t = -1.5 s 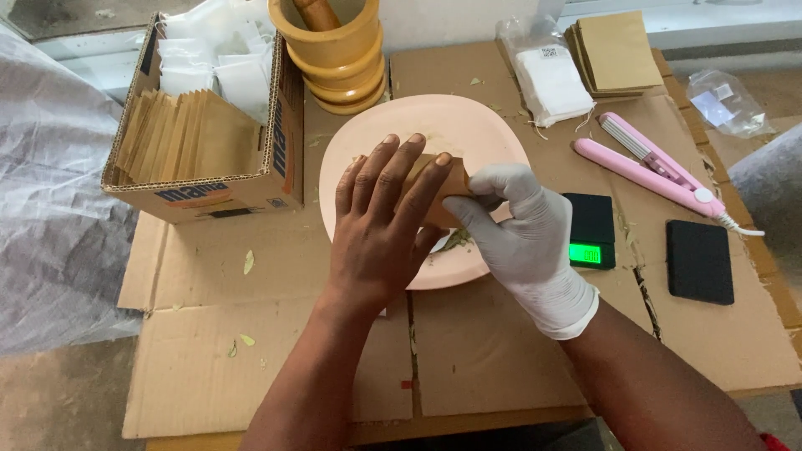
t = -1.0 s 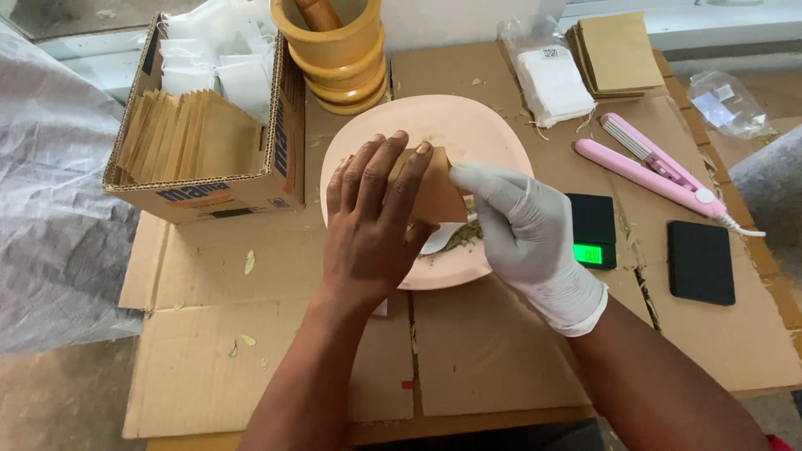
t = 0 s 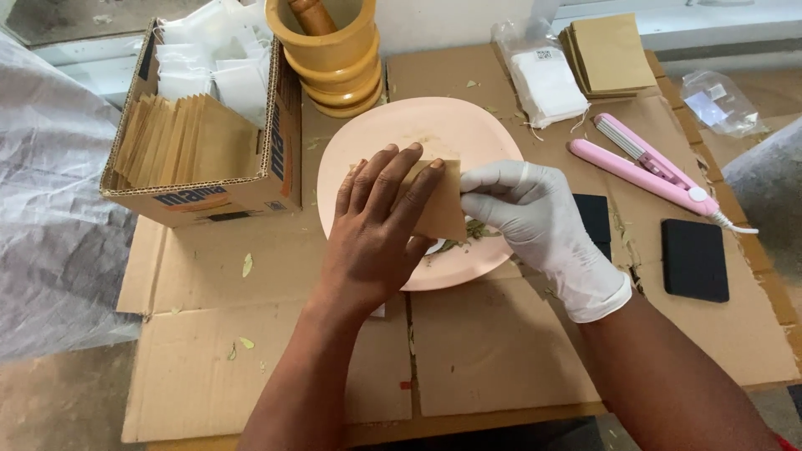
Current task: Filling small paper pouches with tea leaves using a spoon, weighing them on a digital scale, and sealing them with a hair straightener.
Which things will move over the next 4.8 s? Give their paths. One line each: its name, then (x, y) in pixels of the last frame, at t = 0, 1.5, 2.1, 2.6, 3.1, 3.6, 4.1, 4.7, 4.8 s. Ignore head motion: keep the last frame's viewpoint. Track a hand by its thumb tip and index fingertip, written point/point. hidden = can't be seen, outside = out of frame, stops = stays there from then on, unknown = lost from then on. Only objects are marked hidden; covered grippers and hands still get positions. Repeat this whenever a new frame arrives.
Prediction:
brown paper pouch: (429, 202) (428, 197) (431, 212) (433, 213) (429, 209) (427, 196) (434, 195) (426, 233) (424, 230)
left hand: (423, 221)/(435, 167) (412, 204)/(429, 175) (405, 198)/(428, 178) (390, 196)/(420, 182) (348, 229)/(402, 169) (350, 222)/(372, 169) (360, 210)/(375, 202) (401, 259)/(432, 179) (402, 253)/(430, 177)
right hand: (459, 202)/(456, 186) (461, 198)/(456, 183) (440, 229)/(429, 208) (455, 211)/(428, 180) (458, 217)/(451, 131) (458, 202)/(469, 126) (448, 205)/(488, 120) (476, 228)/(428, 159) (458, 216)/(443, 143)

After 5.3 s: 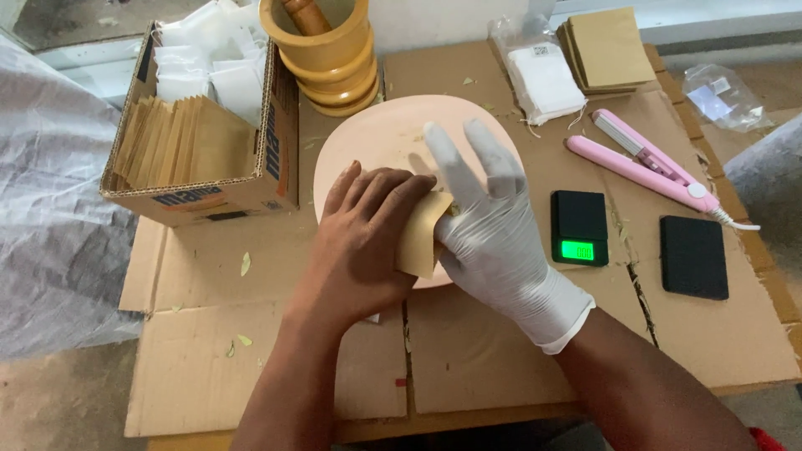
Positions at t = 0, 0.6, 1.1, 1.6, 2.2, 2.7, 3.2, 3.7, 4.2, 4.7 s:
brown paper pouch: (415, 231) (383, 221) (349, 207) (334, 199) (344, 196) (376, 196) (379, 198) stops
filled white tea bag: (372, 317) (372, 317) (372, 317) (337, 297) (407, 222) (439, 189) (433, 193) (428, 193) stops
left hand: (407, 265)/(432, 181) (387, 233)/(393, 177) (356, 218)/(354, 165) (332, 216)/(334, 155) (359, 213)/(341, 151) (372, 216)/(370, 153) (376, 228)/(378, 154) (382, 225)/(380, 155) (383, 231)/(379, 155) (382, 232)/(379, 153)
right hand: (439, 210)/(441, 208) (422, 212)/(406, 206) (413, 223)/(399, 191) (358, 259)/(382, 256) (448, 193)/(447, 185) (474, 164)/(474, 167) (468, 169)/(466, 169) (463, 171)/(461, 171) (464, 175)/(461, 175) (445, 183)/(447, 178)

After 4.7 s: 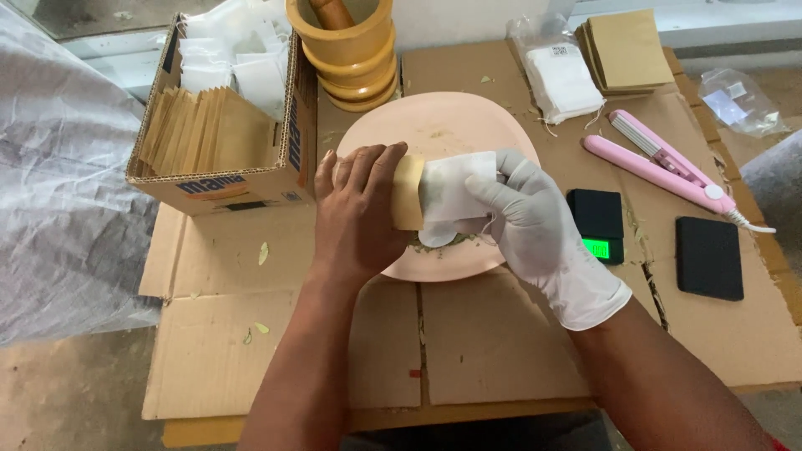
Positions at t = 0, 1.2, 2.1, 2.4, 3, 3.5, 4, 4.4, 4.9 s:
brown paper pouch: (403, 193) (417, 199) (421, 205) (424, 209) (411, 225) (419, 237) (427, 244) (427, 219) (430, 216)
filled white tea bag: (459, 187) (458, 199) (452, 208) (452, 219) (438, 236) hidden hidden hidden hidden
left hand: (400, 225)/(402, 146) (410, 224)/(419, 150) (421, 237)/(431, 158) (430, 233)/(440, 164) (416, 253)/(454, 189) (426, 262)/(463, 201) (460, 263)/(477, 215) (382, 225)/(430, 185) (383, 211)/(432, 183)
right hand: (467, 177)/(469, 173) (456, 191)/(462, 195) (451, 196)/(459, 192) (447, 202)/(455, 192) (432, 223)/(433, 230) (429, 241)/(457, 241) (428, 269)/(424, 194) (451, 218)/(438, 173) (441, 222)/(463, 217)

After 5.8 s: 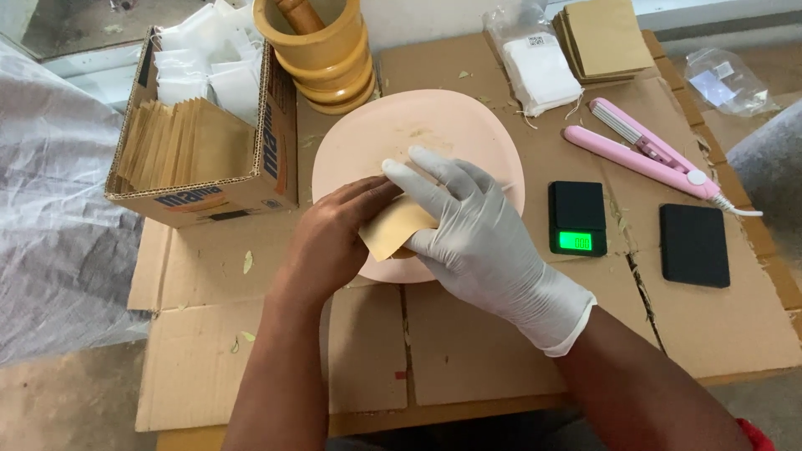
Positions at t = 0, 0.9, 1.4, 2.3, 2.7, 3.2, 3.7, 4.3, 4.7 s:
brown paper pouch: (391, 227) (384, 207) (388, 205) (385, 199) (386, 202) (388, 202) (395, 209) (396, 208) (387, 198)
left hand: (351, 227)/(402, 182) (343, 210)/(390, 171) (351, 205)/(392, 169) (342, 216)/(386, 172) (340, 221)/(391, 176) (341, 223)/(393, 176) (350, 215)/(397, 179) (353, 215)/(397, 179) (339, 221)/(388, 172)
right hand: (409, 224)/(434, 247) (393, 255)/(400, 226) (403, 227)/(410, 217) (416, 216)/(421, 214) (436, 192)/(432, 199) (456, 206)/(410, 200) (436, 215)/(427, 221) (428, 214)/(421, 210) (460, 191)/(426, 169)

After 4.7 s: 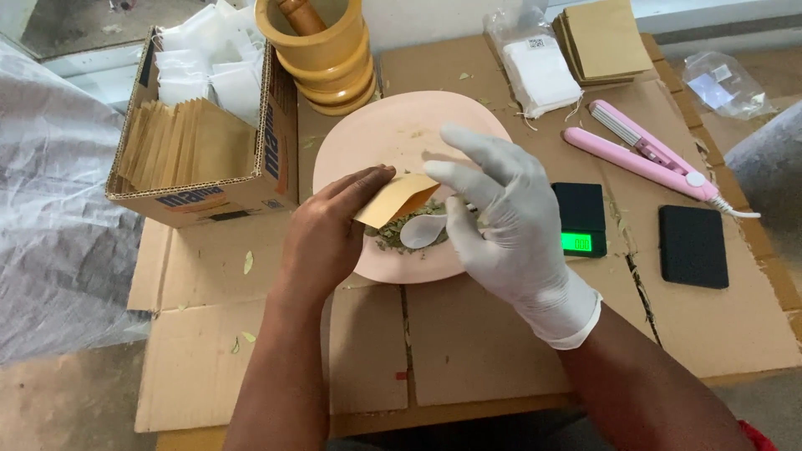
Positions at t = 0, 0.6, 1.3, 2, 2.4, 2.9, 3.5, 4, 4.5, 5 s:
brown paper pouch: (388, 198) (401, 176) (430, 184) (419, 207) (419, 205) (417, 205) (433, 199) (442, 200) (451, 205) (423, 205)
pink hair straightener: (643, 157) (643, 157) (643, 157) (643, 157) (643, 157) (643, 157) (643, 157) (651, 152) (649, 137) (507, 170)
left hand: (341, 221)/(390, 173) (358, 189)/(382, 148) (396, 198)/(386, 162) (408, 198)/(415, 182) (407, 192)/(413, 184) (408, 187)/(408, 199) (423, 179)/(419, 199) (431, 185)/(419, 205) (435, 190)/(433, 203) (408, 192)/(396, 212)
right hand: (462, 191)/(429, 169) (455, 180)/(460, 128) (465, 177)/(466, 110) (434, 192)/(441, 137) (436, 191)/(436, 137) (427, 190)/(438, 138) (494, 143)/(505, 108) (605, 165)/(627, 128) (604, 151)/(622, 113) (488, 192)/(473, 139)

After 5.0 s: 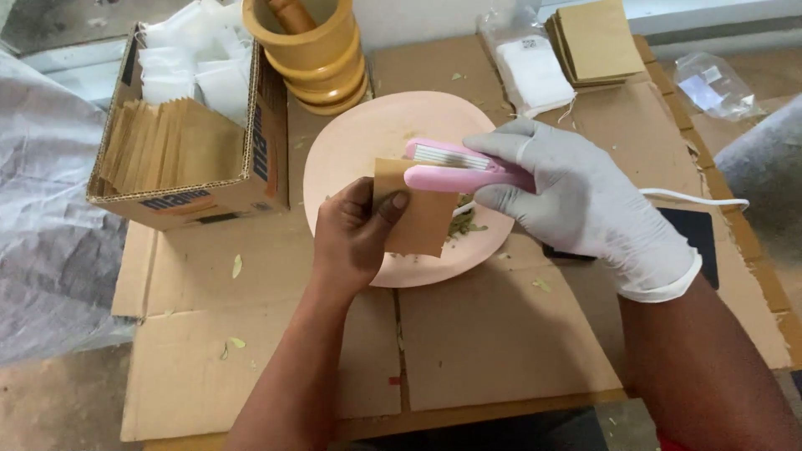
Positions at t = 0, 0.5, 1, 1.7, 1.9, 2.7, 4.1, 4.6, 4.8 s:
brown paper pouch: (416, 209) (429, 221) (431, 223) (431, 223) (431, 222) (431, 223) (435, 220) stops
pink hair straightener: (501, 175) (487, 193) (488, 195) (487, 196) (487, 194) (487, 195) (491, 195) stops
left hand: (401, 196)/(388, 216) (416, 203)/(403, 224) (416, 205)/(412, 215) (417, 205)/(406, 222) (417, 206)/(408, 219) (416, 204)/(414, 217) (417, 207)/(423, 201) (406, 204)/(410, 194) (403, 206)/(409, 199)
right hand: (482, 197)/(467, 143) (477, 214)/(460, 164) (477, 218)/(461, 165) (476, 217)/(464, 166) (477, 216)/(462, 167) (475, 214)/(465, 166) (483, 208)/(466, 170) stops

